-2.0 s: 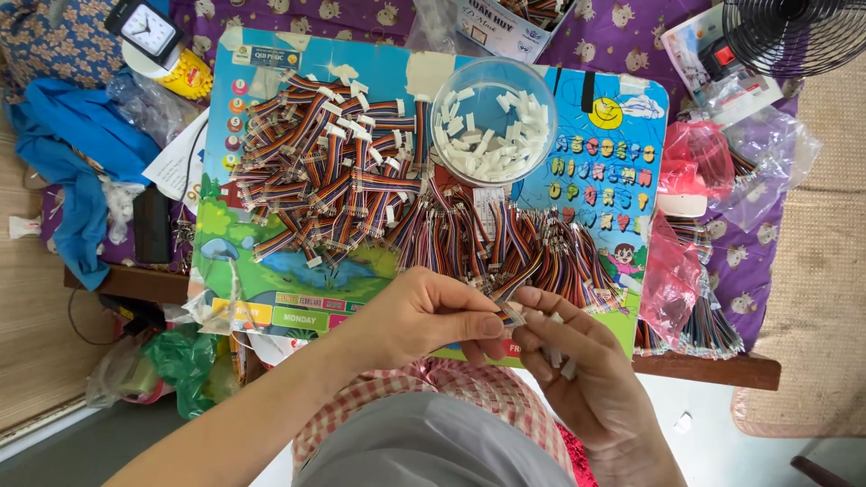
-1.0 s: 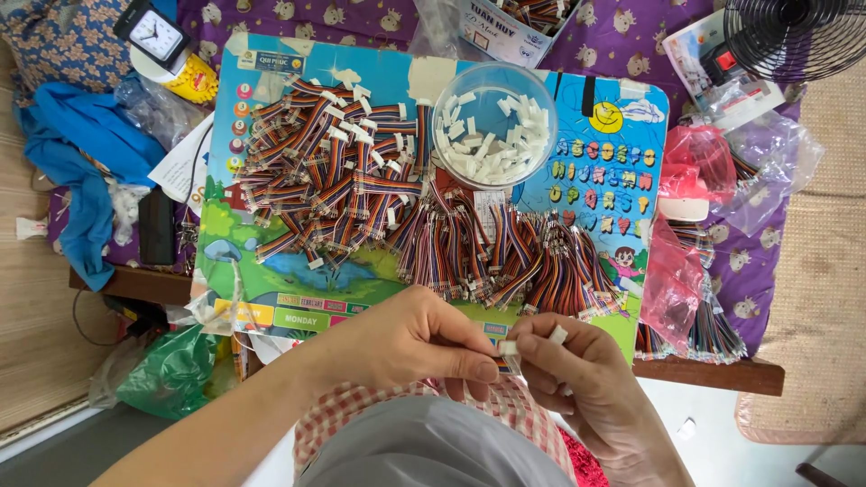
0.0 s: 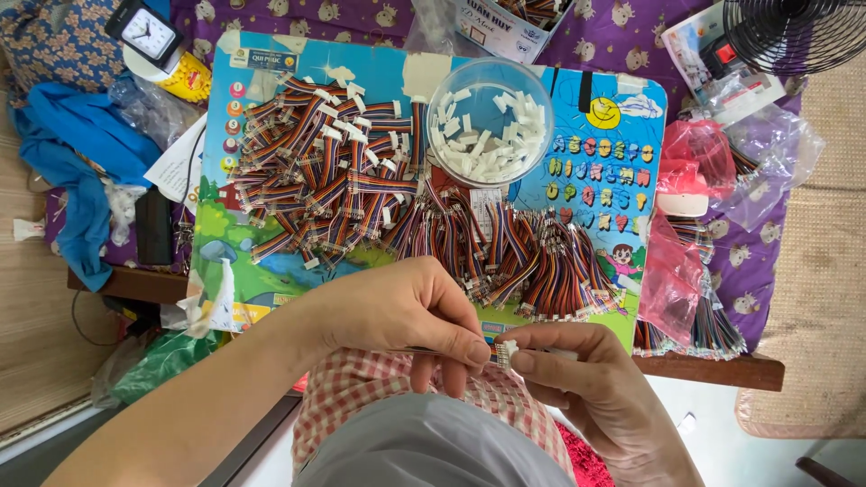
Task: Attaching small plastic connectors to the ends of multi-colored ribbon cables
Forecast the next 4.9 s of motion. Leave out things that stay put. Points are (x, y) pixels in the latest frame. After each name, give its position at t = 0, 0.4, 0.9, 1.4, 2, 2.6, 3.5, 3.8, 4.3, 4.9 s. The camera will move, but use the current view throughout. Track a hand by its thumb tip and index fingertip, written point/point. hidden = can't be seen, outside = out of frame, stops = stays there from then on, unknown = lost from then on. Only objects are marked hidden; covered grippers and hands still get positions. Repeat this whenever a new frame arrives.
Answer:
multi-colored ribbon cable: (457, 350) (455, 345) (461, 333) (453, 333) (360, 239) (277, 155) stops
multi-colored ribbon cable: hidden hidden hidden hidden hidden hidden (498, 293) (493, 333) (482, 344) (488, 301)
small white plastic connector: (509, 350) (501, 345) (494, 332) (482, 337) (390, 235) (291, 126) stops
left hand: (488, 358)/(477, 377) (484, 357)/(469, 372) (482, 342)/(457, 364) (467, 339)/(432, 363) (344, 157)/(334, 119) (480, 269)/(488, 247) (511, 266)/(530, 273) (524, 317)/(533, 330) (521, 328)/(530, 344) (502, 301)/(509, 318)
right hand: (515, 363)/(503, 343) (507, 358)/(500, 338) (489, 342)/(489, 331) (479, 346)/(476, 335) (552, 312)/(569, 314) (596, 299)/(597, 300) (508, 333)/(502, 357) (548, 309)/(526, 304) (539, 297)/(504, 290) (538, 305)/(519, 265)

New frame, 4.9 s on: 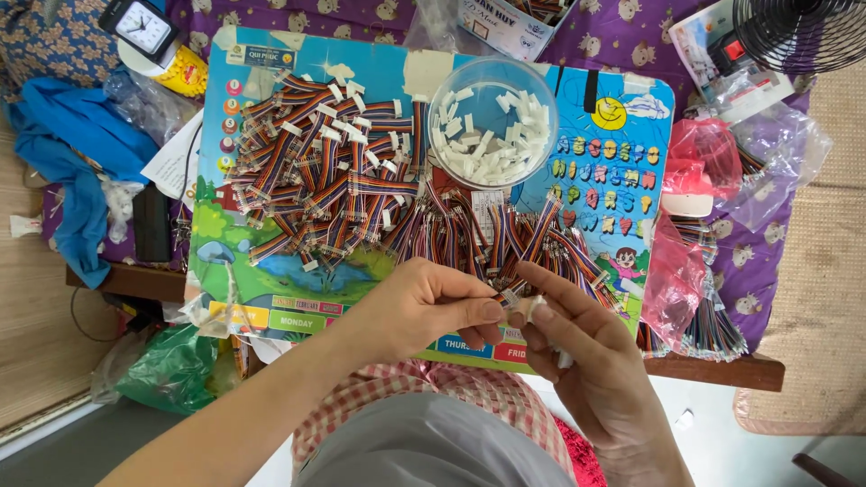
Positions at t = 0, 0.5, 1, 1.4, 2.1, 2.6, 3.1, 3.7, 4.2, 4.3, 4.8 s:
multi-colored ribbon cable: (490, 311) (491, 337) (496, 365) (463, 356) (475, 337) (475, 331) (467, 320) (267, 136) (258, 150) stops
multi-colored ribbon cable: hidden hidden hidden hidden hidden hidden hidden hidden (521, 276) (521, 275) (486, 335)
small white plastic connector: (533, 307) (519, 334) (516, 340) (518, 346) (515, 338) (506, 333) (498, 325) (395, 236) (291, 145) stops
left hand: (504, 312)/(511, 329) (508, 353)/(515, 365) (507, 381)/(503, 397) (497, 361)/(479, 380) (497, 356)/(477, 363) (499, 341)/(468, 358) (483, 329)/(446, 355) (331, 151)/(325, 141) (520, 314)/(527, 321) (521, 312)/(534, 319) (517, 311)/(536, 317)
right hand: (541, 315)/(521, 271) (521, 317)/(516, 315) (523, 349)/(511, 332) (526, 355)/(518, 328) (524, 346)/(520, 328) (504, 342)/(506, 329) (496, 335)/(494, 324) (612, 288)/(618, 284) (539, 314)/(533, 319) (526, 316)/(519, 327) (545, 318)/(521, 310)

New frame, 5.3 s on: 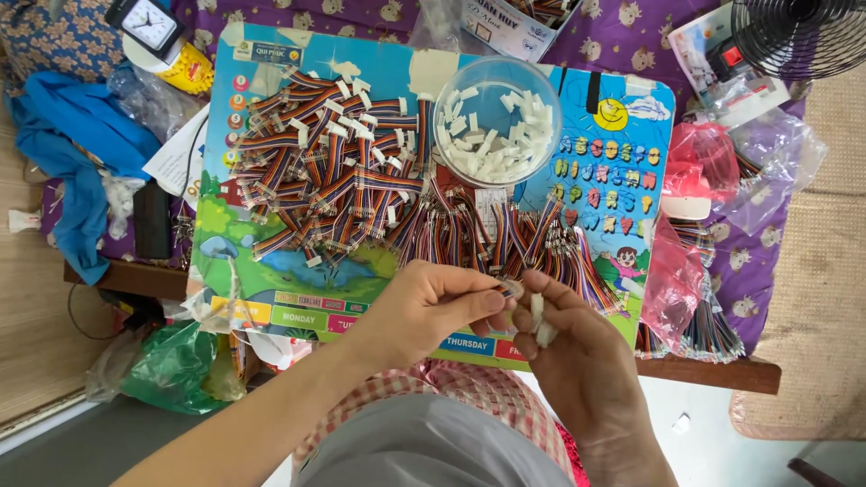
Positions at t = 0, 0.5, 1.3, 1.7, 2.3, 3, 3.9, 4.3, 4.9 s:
multi-colored ribbon cable: (487, 306) (484, 322) (456, 343) (456, 341) (466, 339) (462, 320) (459, 325) (476, 309) (482, 310)
small white plastic connector: (536, 306) (508, 317) (506, 336) (508, 336) (498, 340) (491, 325) (486, 328) (512, 310) (500, 313)
left hand: (506, 303)/(511, 325) (493, 332)/(506, 345) (491, 346)/(479, 367) (489, 345)/(478, 363) (486, 353)/(466, 371) (481, 336)/(459, 360) (469, 328)/(425, 338) (494, 330)/(482, 306) (485, 316)/(487, 310)
right hand: (548, 312)/(528, 283) (519, 341)/(508, 320) (516, 345)/(511, 321) (518, 345)/(513, 323) (502, 349)/(497, 337) (494, 335)/(491, 326) (482, 338)/(482, 328) (515, 320)/(509, 311) (500, 325)/(493, 313)

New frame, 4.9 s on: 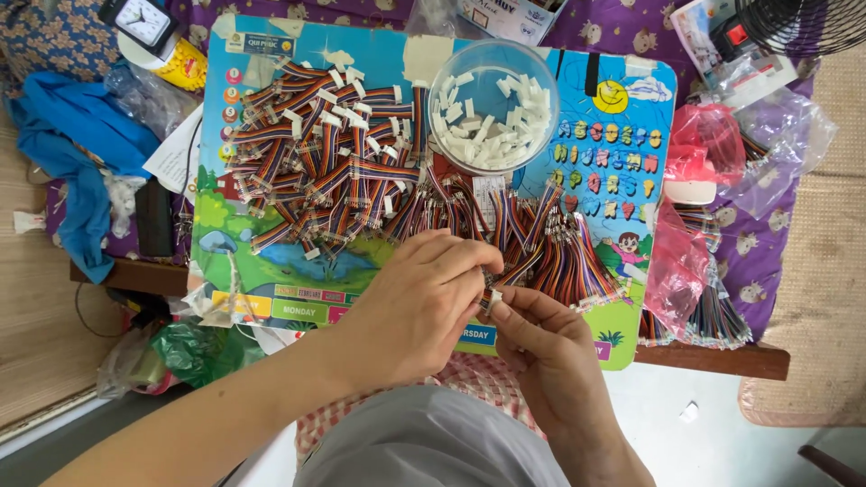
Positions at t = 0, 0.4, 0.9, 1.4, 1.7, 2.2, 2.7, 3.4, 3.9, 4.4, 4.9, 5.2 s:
multi-colored ribbon cable: (476, 295) (372, 133) (382, 130) stops
multi-colored ribbon cable: hidden hidden hidden (535, 268) (519, 278) (489, 340) (485, 299) (481, 322) (477, 323) (479, 335) (452, 340) (450, 339)
small white plastic connector: (495, 298) (363, 106) (373, 95) stops
small white plastic connector: hidden hidden hidden hidden hidden hidden (526, 316) (508, 319) (508, 323) (513, 335) (507, 340) (504, 340)
left hand: (480, 301)/(482, 294) (378, 170)/(372, 123) (475, 257)/(481, 241) (539, 301)/(547, 299) (529, 310)/(547, 304) (524, 325)/(522, 344) (504, 299)/(506, 318) (495, 328)/(498, 339) (493, 332)/(496, 344) (494, 349)/(495, 355) (487, 343)/(480, 360) (485, 345)/(475, 362)
right hand: (497, 311)/(490, 299) (580, 298)/(595, 300) (581, 303)/(584, 307) (548, 321)/(533, 343) (512, 326)/(511, 356) (542, 297)/(514, 293) (541, 304)/(520, 270) (516, 323)/(505, 311) (518, 339)/(507, 312) (514, 348)/(497, 320) (515, 348)/(505, 327) (513, 349)/(503, 329)

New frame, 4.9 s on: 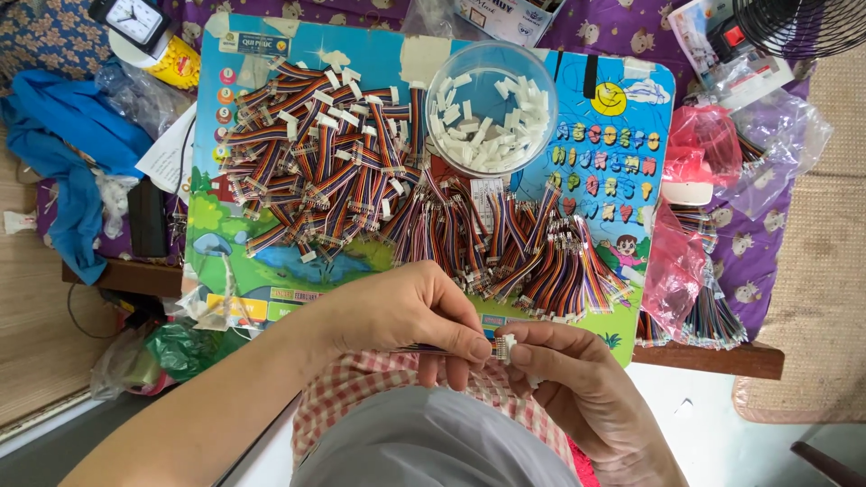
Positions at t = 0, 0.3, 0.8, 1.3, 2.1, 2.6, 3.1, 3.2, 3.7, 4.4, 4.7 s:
multi-colored ribbon cable: (453, 349) (450, 348) (450, 347) (444, 350) (462, 341) (466, 338) (469, 334) (467, 335) (461, 328) (382, 81) (394, 54)
small white plastic connector: (509, 348) (505, 347) (502, 348) (504, 357) (496, 338) (499, 342) (502, 336) (501, 335) (488, 334) (423, 167) (393, 89)
left hand: (490, 355)/(482, 371) (488, 357)/(477, 373) (484, 357)/(468, 371) (485, 361)/(470, 377) (483, 349)/(466, 366) (488, 342)/(467, 360) (488, 349)/(465, 366) (486, 349)/(465, 371) (476, 337)/(424, 342) (417, 190)/(421, 139) (478, 252)/(488, 230)
right hand: (516, 356)/(506, 334) (515, 357)/(504, 336) (514, 358)/(503, 336) (513, 367)/(501, 345) (497, 347)/(496, 336) (502, 354)/(502, 338) (505, 347)/(500, 332) (502, 347)/(499, 331) (485, 345)/(484, 332) (567, 313)/(579, 317) (587, 321)/(587, 319)

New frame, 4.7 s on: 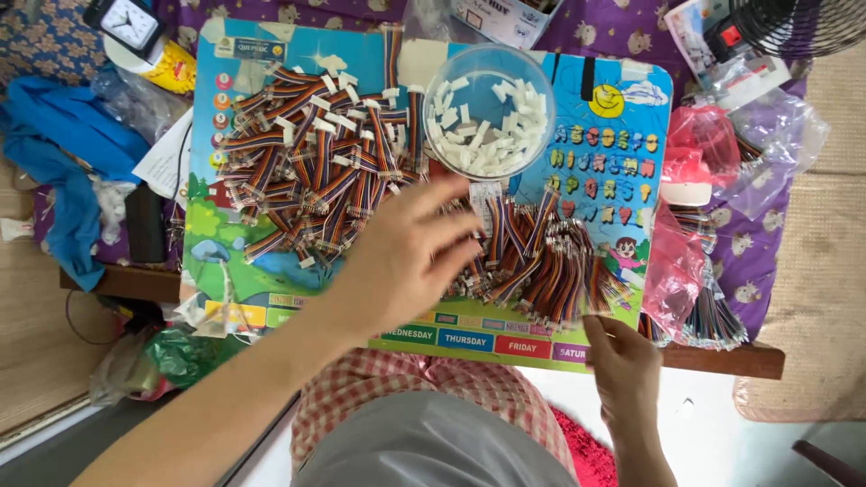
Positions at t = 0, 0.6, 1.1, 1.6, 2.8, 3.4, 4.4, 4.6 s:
multi-colored ribbon cable: hidden (533, 274) (495, 339) (480, 327) (461, 354) (461, 354) (478, 333) (477, 327)
small white plastic connector: hidden hidden hidden (527, 294) (515, 351) (515, 355) (506, 332) (504, 327)
left hand: (475, 253)/(485, 230) (537, 324)/(550, 309) (530, 318)/(548, 325) (521, 315)/(526, 324) (495, 361)/(478, 381) (497, 363)/(484, 380) (497, 350)/(478, 360) (500, 351)/(482, 363)
right hand: (584, 320)/(585, 318) (529, 337)/(515, 353) (559, 328)/(542, 332) (540, 306)/(520, 286) (523, 364)/(509, 333) (525, 365)/(513, 334) (506, 345)/(505, 330) (504, 343)/(502, 329)

